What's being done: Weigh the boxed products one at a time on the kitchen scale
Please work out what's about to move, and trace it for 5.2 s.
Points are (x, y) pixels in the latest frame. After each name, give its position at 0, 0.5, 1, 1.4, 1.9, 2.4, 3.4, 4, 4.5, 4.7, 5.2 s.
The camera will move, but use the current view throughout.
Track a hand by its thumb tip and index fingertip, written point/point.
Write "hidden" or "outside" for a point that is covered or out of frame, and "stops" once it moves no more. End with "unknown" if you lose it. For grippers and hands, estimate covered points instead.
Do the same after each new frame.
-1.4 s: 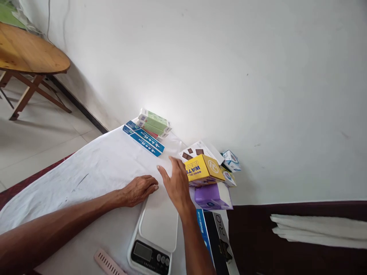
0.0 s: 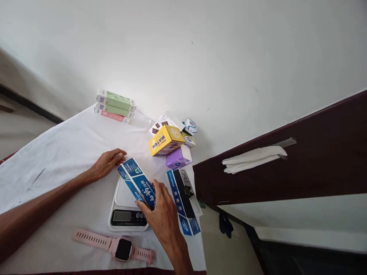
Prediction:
blue toothpaste box: (142, 188) (201, 198) (195, 193) stops
light green toothpaste box: (116, 99) (116, 99) (116, 99) (116, 99) (111, 99) (118, 111) (138, 191) (171, 204) (159, 213) stops
left hand: (125, 153)/(127, 157) (126, 155)/(127, 158) (127, 155)/(127, 158) (124, 158)/(128, 160) (123, 159)/(129, 160) (121, 161)/(128, 160) (124, 157)/(128, 159) (124, 158)/(128, 159) (123, 160)/(128, 160) stops
right hand: (140, 199)/(149, 179) (200, 197)/(209, 190) (193, 191)/(206, 185) (164, 166)/(171, 157) (111, 110)/(111, 94) (119, 119)/(123, 110) (137, 201)/(147, 181) (165, 209)/(178, 200) (145, 183)/(151, 168) (120, 144)/(121, 132) (117, 116)/(118, 108)

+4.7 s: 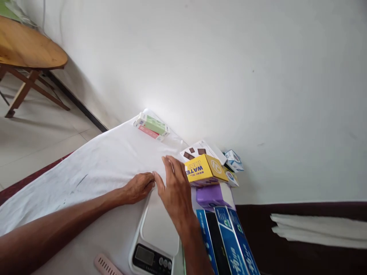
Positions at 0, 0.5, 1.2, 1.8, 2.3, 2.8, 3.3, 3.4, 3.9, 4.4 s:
light green toothpaste box: (155, 125) (152, 124) (180, 212) (167, 225) (204, 259) (208, 270) (203, 231) hidden hidden hidden
pink toothpaste box: (150, 132) (150, 132) (150, 132) (150, 132) (150, 132) (150, 132) (150, 132) (150, 132) (148, 132) (176, 199)
right hand: (158, 168)/(161, 155) (153, 132)/(155, 123) (178, 221)/(188, 209) (164, 240)/(182, 218) (198, 273)/(217, 258) (197, 273)/(224, 262) (154, 151)/(160, 140) (152, 140)/(158, 129) (149, 138)/(152, 134) (174, 201)/(183, 194)

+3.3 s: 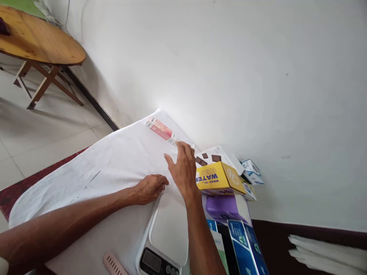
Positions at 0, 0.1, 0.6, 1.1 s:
pink toothpaste box: (162, 130) (162, 130) (161, 133) (191, 208)
right hand: (168, 154)/(175, 143) (166, 142)/(173, 131) (161, 140)/(165, 135) (188, 210)/(198, 204)

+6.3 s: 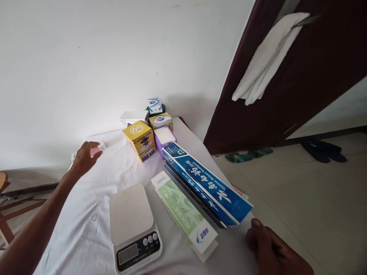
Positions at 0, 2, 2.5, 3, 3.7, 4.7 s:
light green toothpaste box: (183, 224) (183, 224) (183, 224) (183, 224) (182, 217) (118, 198)
light green toothpaste box: (182, 209) (85, 153) (85, 147) (84, 150) stops
left hand: (103, 153)/(100, 145) (80, 162)/(78, 152) (81, 154)/(81, 147) (121, 169)/(120, 162) (161, 213)/(177, 196) (111, 210)/(113, 188)

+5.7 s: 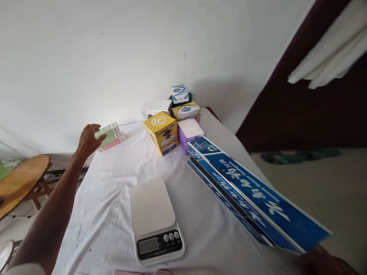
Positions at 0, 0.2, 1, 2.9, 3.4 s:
blue toothpaste box: (248, 191) (248, 191) (264, 212) (103, 158) (100, 172)
left hand: (107, 135)/(103, 128) (150, 154)/(147, 147) (226, 199)/(242, 183) (106, 160)/(103, 151) (207, 180)/(235, 163)

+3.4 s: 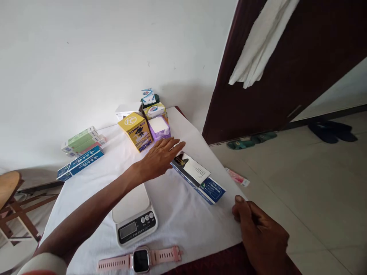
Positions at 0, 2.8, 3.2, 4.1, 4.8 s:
blue toothpaste box: (196, 182) (196, 182) (194, 175) (129, 186) (127, 190)
left hand: (171, 165)/(186, 147) (107, 157)/(106, 152) (175, 167)/(186, 160) (114, 200)/(114, 186) (122, 206)/(121, 181)
right hand: (238, 195)/(237, 216) (230, 198)/(233, 214) (236, 198)/(237, 216) (232, 199)/(234, 218) (181, 166)/(187, 181)

